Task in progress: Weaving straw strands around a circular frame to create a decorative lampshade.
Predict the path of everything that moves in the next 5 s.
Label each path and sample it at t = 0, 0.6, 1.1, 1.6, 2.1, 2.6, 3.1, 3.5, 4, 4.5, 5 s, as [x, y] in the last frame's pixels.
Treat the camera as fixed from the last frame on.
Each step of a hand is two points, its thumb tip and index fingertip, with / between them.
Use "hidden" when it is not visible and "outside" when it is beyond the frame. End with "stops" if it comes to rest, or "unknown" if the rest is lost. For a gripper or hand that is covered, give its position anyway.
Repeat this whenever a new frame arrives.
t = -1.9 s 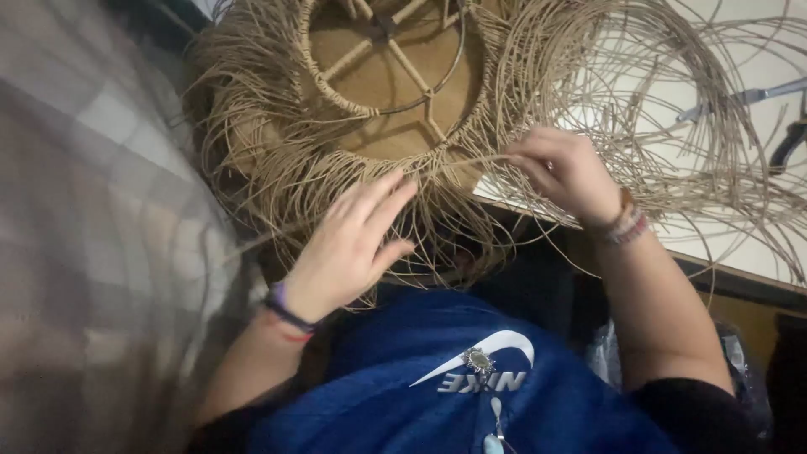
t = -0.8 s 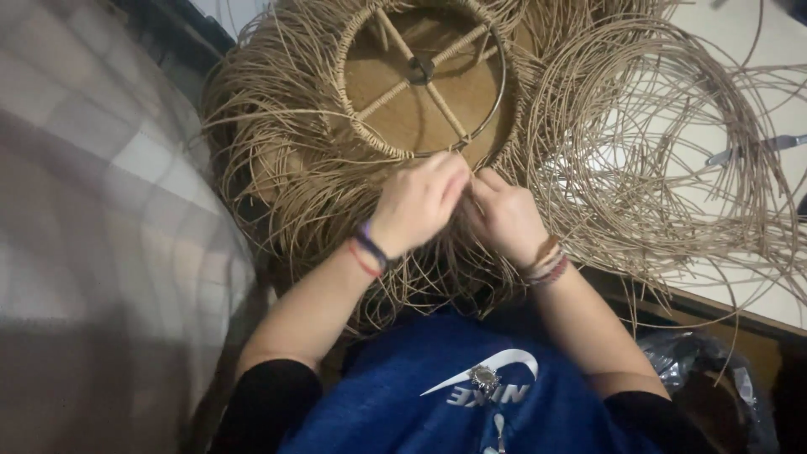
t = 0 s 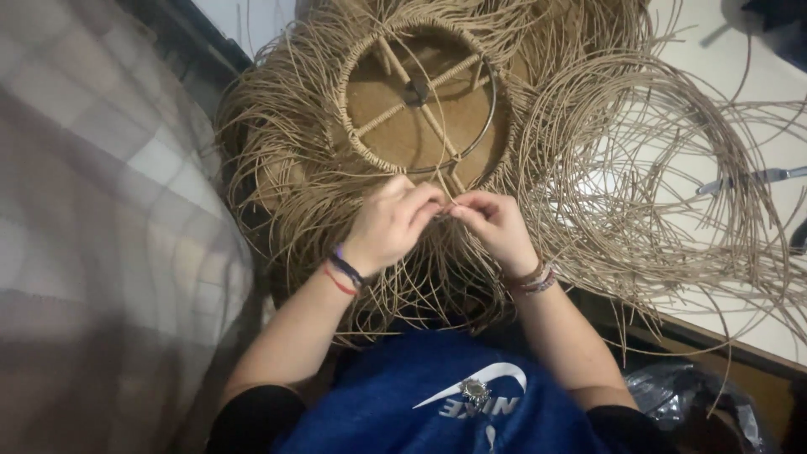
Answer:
tan straw strand: [444, 192] [420, 216] [390, 199] [421, 174] [417, 170] [415, 179] [414, 195] [412, 192] [363, 187] hidden hidden
left hand: [437, 206]/[441, 201] [408, 225]/[372, 227] [400, 223]/[381, 216] [408, 135]/[403, 169] [386, 68]/[374, 102] [379, 95]/[389, 145] [414, 229]/[405, 257] [410, 220]/[394, 245] [342, 221]/[330, 236] [486, 251]/[480, 246] [574, 183]/[571, 189]
right hand: [449, 208]/[445, 205] [439, 212]/[436, 216] [431, 205]/[425, 208] [433, 194]/[430, 189] [431, 212]/[440, 239] [431, 217]/[424, 243] [440, 190]/[432, 186] [423, 172]/[422, 170] [412, 175]/[407, 162] [552, 293]/[547, 285] [720, 342]/[734, 347]

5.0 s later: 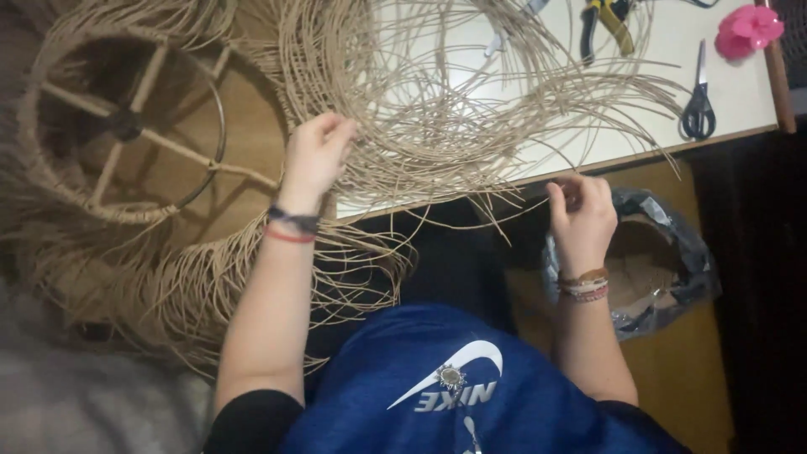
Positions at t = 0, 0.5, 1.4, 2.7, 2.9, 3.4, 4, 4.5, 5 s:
tan straw strand: hidden [341, 159] [411, 285] [382, 297] [383, 296] [354, 275] [329, 260] [340, 250] [334, 249]
left hand: [349, 123]/[353, 129] [344, 191]/[352, 210] [354, 255]/[369, 273] [344, 231]/[366, 244] [349, 239]/[375, 229] [378, 275]/[376, 248] [305, 237]/[314, 228] [294, 265]/[239, 215] [238, 275]/[262, 264]
right hand: [552, 185]/[563, 183] [569, 142]/[584, 143] [483, 190]/[438, 175] [368, 207]/[359, 159] [375, 157]/[348, 152] [338, 233]/[333, 245] [351, 252]/[337, 255] [356, 254]/[351, 260] [431, 243]/[427, 244]

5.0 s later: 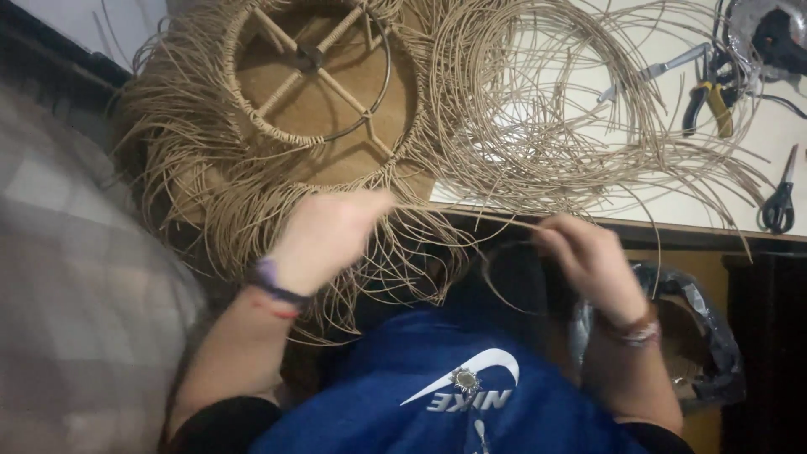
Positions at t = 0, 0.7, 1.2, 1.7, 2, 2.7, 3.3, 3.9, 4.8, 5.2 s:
tan straw strand: [456, 212] [476, 211] [454, 202] [450, 211] [446, 197] [334, 107] [372, 133] [372, 130] [317, 168] [285, 176]
left hand: [373, 207]/[391, 205] [415, 214]/[414, 219] [382, 172]/[374, 179] [384, 194]/[377, 206] [378, 185]/[373, 194] [357, 182]/[372, 154] [364, 174]/[353, 186] [359, 108]/[370, 117] [233, 121]/[219, 138] [304, 170]/[315, 156]
right hand: [543, 233]/[534, 236] [540, 224]/[535, 227] [525, 236]/[525, 246] [530, 234]/[531, 238] [531, 217]/[539, 217] [395, 126]/[386, 106] [368, 136]/[376, 104] [400, 145]/[387, 134] [385, 157]/[378, 160] [350, 169]/[346, 169]

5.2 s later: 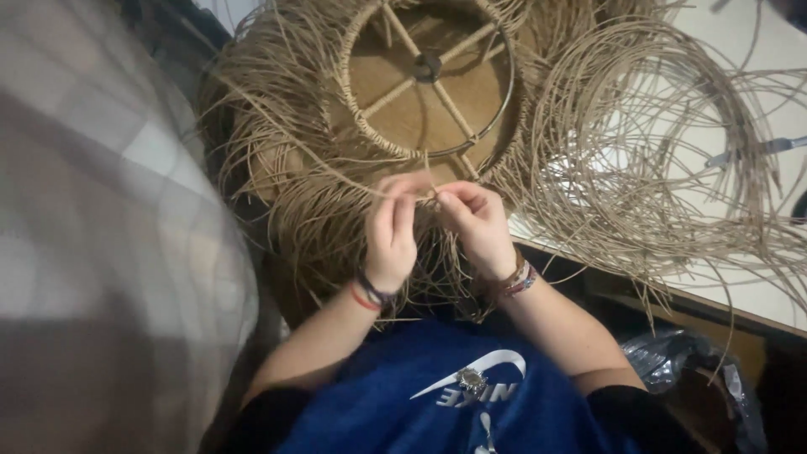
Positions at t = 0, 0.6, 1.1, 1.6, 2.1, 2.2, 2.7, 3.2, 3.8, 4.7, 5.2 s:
tan straw strand: [376, 192] [431, 153] [429, 146] [425, 195] [406, 197] [394, 201] hidden hidden hidden hidden hidden
tan straw strand: hidden hidden hidden hidden hidden hidden hidden hidden hidden [591, 107] [643, 130]
left hand: [405, 198]/[417, 183] [376, 40]/[376, 93] [364, 17]/[367, 65] [421, 229]/[420, 263] [405, 227]/[401, 250] [378, 225]/[369, 251] [408, 230]/[403, 231] [609, 210]/[609, 209] [611, 221]/[607, 218] [594, 144]/[599, 125] [625, 159]/[643, 148]
right hand: [438, 195]/[431, 192] [447, 187]/[451, 203] [447, 202]/[450, 214] [443, 262]/[442, 258] [420, 159]/[412, 139] [421, 161]/[412, 138] [517, 250]/[512, 239] [614, 296]/[609, 293] [649, 275]/[634, 240] [634, 315]/[614, 332] [633, 322]/[615, 340]

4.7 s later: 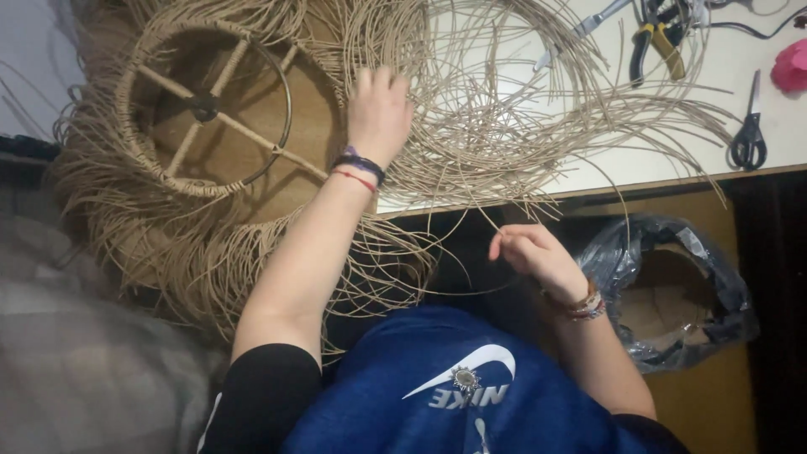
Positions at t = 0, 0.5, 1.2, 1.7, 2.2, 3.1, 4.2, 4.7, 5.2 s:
tan straw strand: [388, 69] [440, 69] [456, 227] [398, 239] [396, 245] [421, 247] [367, 223] [266, 168] [211, 179]
left hand: [410, 100]/[406, 81] [439, 102]/[451, 84] [450, 230]/[453, 240] [387, 213]/[413, 212] [369, 210]/[402, 226] [345, 256]/[361, 254] [261, 247]/[268, 243] [328, 266]/[335, 250] [302, 208]/[270, 184]
right hand: [501, 238]/[493, 260] [505, 244]/[499, 266] [455, 181]/[424, 172] [406, 252]/[396, 268] [404, 248]/[397, 269] [497, 254]/[495, 245] [502, 203]/[503, 203] [343, 167]/[327, 149] [267, 166]/[270, 170]

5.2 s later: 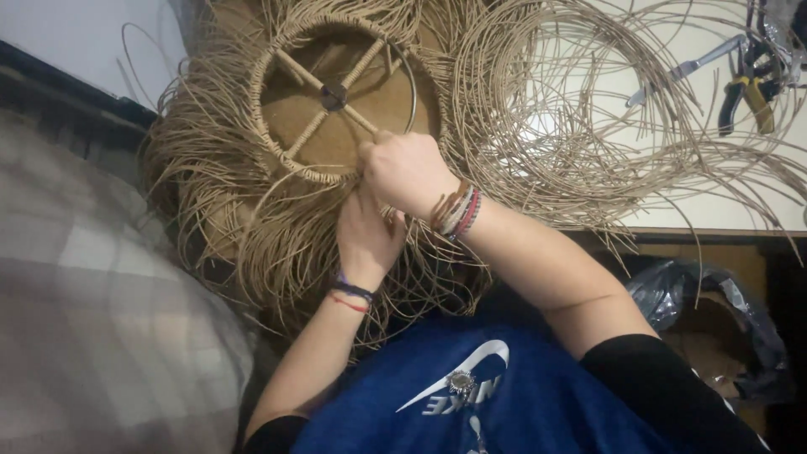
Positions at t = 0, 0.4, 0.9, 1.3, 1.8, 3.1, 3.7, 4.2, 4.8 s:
tan straw strand: [322, 168] [400, 201] [396, 180] [375, 183] [356, 234] [357, 168] [364, 204] [346, 209] hidden
left hand: [399, 208]/[374, 181] [409, 234]/[405, 236] [375, 159]/[384, 171] [305, 188]/[319, 161] [294, 218]/[284, 243] [252, 85]/[268, 125] [379, 244]/[391, 273] [374, 259]/[360, 274] [367, 289]/[373, 269]
right hand: [376, 163]/[376, 167] [402, 192]/[393, 169] [411, 190]/[408, 183] [407, 206]/[412, 206] [412, 193]/[402, 206] [397, 211]/[399, 213] [411, 261]/[410, 256] [360, 174]/[344, 162] [491, 227]/[485, 220]

